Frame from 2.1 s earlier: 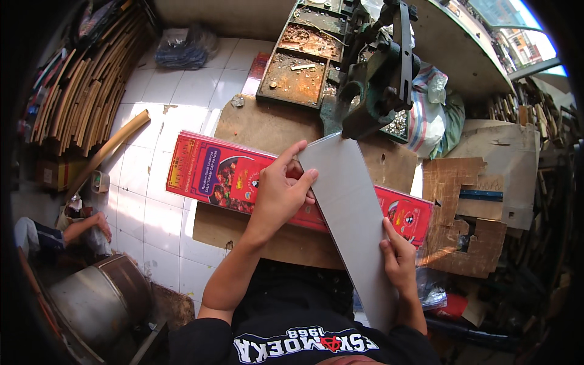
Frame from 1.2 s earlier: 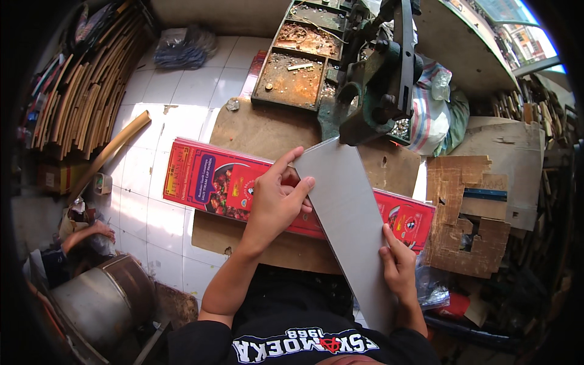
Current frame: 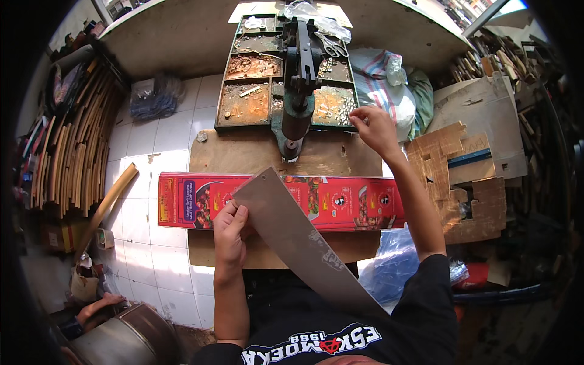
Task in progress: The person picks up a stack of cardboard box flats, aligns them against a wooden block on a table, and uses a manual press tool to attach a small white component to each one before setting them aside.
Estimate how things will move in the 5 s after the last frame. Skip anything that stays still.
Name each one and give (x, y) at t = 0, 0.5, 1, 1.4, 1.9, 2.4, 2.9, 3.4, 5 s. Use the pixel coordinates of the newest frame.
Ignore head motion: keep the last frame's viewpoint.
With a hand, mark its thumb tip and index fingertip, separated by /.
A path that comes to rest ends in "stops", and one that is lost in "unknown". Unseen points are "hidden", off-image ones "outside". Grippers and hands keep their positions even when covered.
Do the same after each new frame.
red printed cardboard strip with grey back: (299, 242) (294, 242) (297, 241) (297, 240) (300, 239) (301, 238) (312, 239) (364, 248) (344, 219)
left hand: (241, 204)/(253, 199) (238, 208)/(248, 204) (242, 207)/(252, 202) (244, 206)/(254, 199) (245, 206)/(255, 198) (245, 204)/(254, 197) (256, 208)/(257, 193) (275, 245)/(263, 236) (286, 180)/(277, 161)
right hand: (353, 119)/(353, 115) (338, 108)/(341, 108) (320, 118)/(322, 117) (299, 141)/(303, 139) (297, 142)/(292, 138) (311, 132)/(309, 127) (346, 269)/(345, 241) (393, 264)/(383, 256) (367, 233)/(372, 197)

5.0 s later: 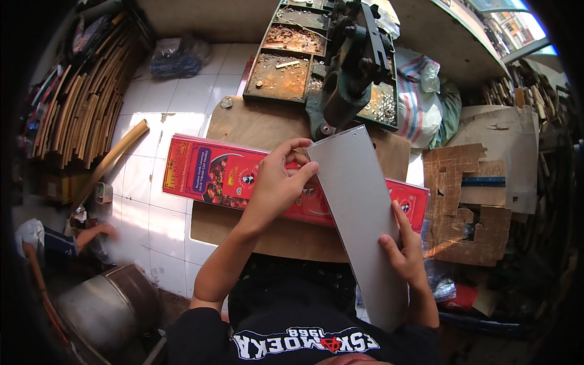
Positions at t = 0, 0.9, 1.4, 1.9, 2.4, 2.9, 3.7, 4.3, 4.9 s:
red printed cardboard strip with grey back: (365, 219) (367, 205) (367, 205) (367, 206) (366, 207) (366, 206) (370, 214) (403, 246) (381, 229)
left hand: (314, 165)/(307, 144) (324, 152)/(313, 129) (322, 152)/(312, 128) (322, 151)/(311, 126) (323, 148)/(313, 125) (322, 149)/(313, 125) (328, 160)/(320, 135) (281, 187)/(307, 161) (251, 191)/(263, 164)
right hand: (384, 237)/(396, 202) (387, 217)/(396, 187) (387, 215)/(395, 185) (386, 216)/(394, 186) (385, 214)/(394, 182) (385, 214)/(394, 183) (385, 238)/(393, 213) (400, 265)/(394, 262) (373, 242)/(364, 237)

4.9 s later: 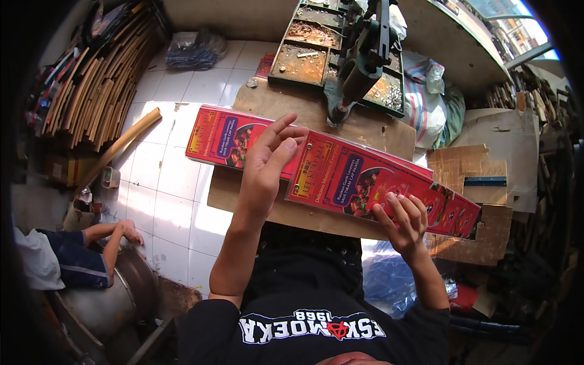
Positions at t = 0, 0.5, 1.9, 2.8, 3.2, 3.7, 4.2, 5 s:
red printed cardboard strip with grey back: (392, 190) (385, 181) (321, 227) (323, 174) (319, 159) (320, 165) (313, 200) (318, 158)
stack of red printed cardboard strips: (255, 141) (255, 141) (255, 141) (255, 141) (255, 141) (321, 175) (311, 206) (306, 206)
left hand: (280, 143)/(290, 124) outside (194, 195)/(203, 196) (178, 137)/(185, 122) (206, 125)/(201, 117) (205, 132)/(197, 118) (196, 169)/(188, 151) (200, 126)/(190, 108)
right hand: (383, 213)/(375, 205) (382, 206)/(374, 199) (419, 205)/(451, 189) (446, 195)/(445, 189) (423, 172)/(426, 166) (424, 180)/(422, 173) (419, 208)/(419, 199) (429, 174)/(437, 164)

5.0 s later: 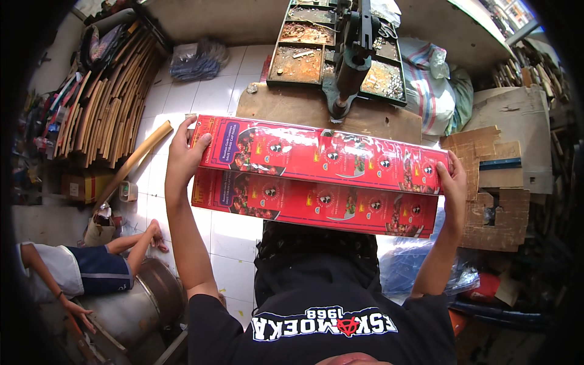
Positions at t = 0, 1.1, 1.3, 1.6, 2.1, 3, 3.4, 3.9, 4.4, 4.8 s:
red printed cardboard strip with grey back: (324, 155) (330, 137) stops
red printed cardboard strip with grey back: (317, 201) (317, 201) (317, 201) (317, 201) (317, 201) (317, 201) (318, 196) (336, 176) (338, 192) (367, 191)
left hand: (207, 135)/(197, 118) (203, 170)/(196, 161) (203, 170)/(196, 160) (202, 172)/(195, 162) (203, 170)/(195, 162) (191, 169)/(192, 165) (191, 171)/(191, 167) (183, 164)/(176, 145) (228, 159)/(216, 145) (301, 143)/(290, 123)
right hand: (440, 162)/(447, 151) (416, 135)/(417, 121) (397, 95)/(398, 91) (385, 90)/(388, 90) (351, 105)/(351, 100) (440, 180)/(452, 167) (435, 204)/(433, 197) (493, 224)/(483, 208) (456, 242)/(447, 222) (425, 246)/(431, 225)

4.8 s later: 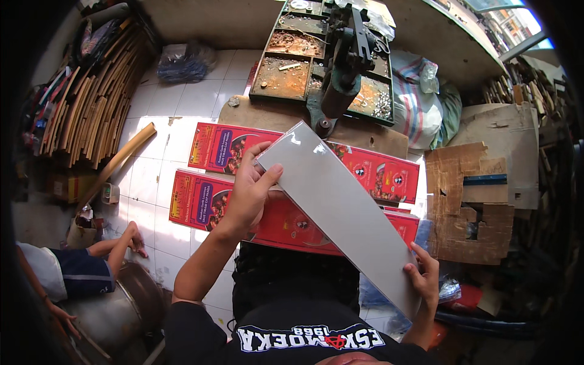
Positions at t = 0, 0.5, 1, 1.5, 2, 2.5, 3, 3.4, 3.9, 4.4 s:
red printed cardboard strip with grey back: (347, 214) (358, 202) (355, 200) (356, 201) (359, 201) (359, 202) (360, 202) (366, 212) (377, 219) (378, 215)
left hand: (280, 167)/(270, 143) (305, 157)/(299, 134) (304, 159)/(299, 135) (302, 157)/(299, 137) (300, 151)/(299, 137) (301, 151)/(300, 136) (300, 150)/(300, 135) (306, 166)/(308, 148) (306, 200)/(286, 141) (306, 203)/(283, 145)
right hand: (404, 267)/(411, 247) (407, 258)/(414, 242) (407, 258)/(414, 241) (408, 259)/(416, 242) (411, 257)/(416, 240) (410, 257)/(416, 240) (410, 256)/(416, 239) (414, 267)/(418, 254) (449, 265)/(449, 267) (455, 266)/(457, 267)

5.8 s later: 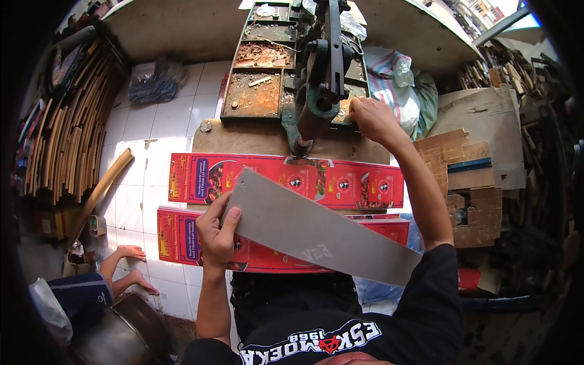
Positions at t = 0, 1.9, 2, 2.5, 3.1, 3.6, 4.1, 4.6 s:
red printed cardboard strip with grey back: (319, 235) (342, 229) (349, 219) (353, 210) stops
left hand: (236, 208)/(236, 191) (279, 182)/(271, 168) (288, 167)/(282, 154) (298, 153)/(293, 137) stops
right hand: (353, 113)/(358, 110) (374, 254)/(378, 221) (379, 244)/(382, 213) (379, 233)/(383, 205) stops

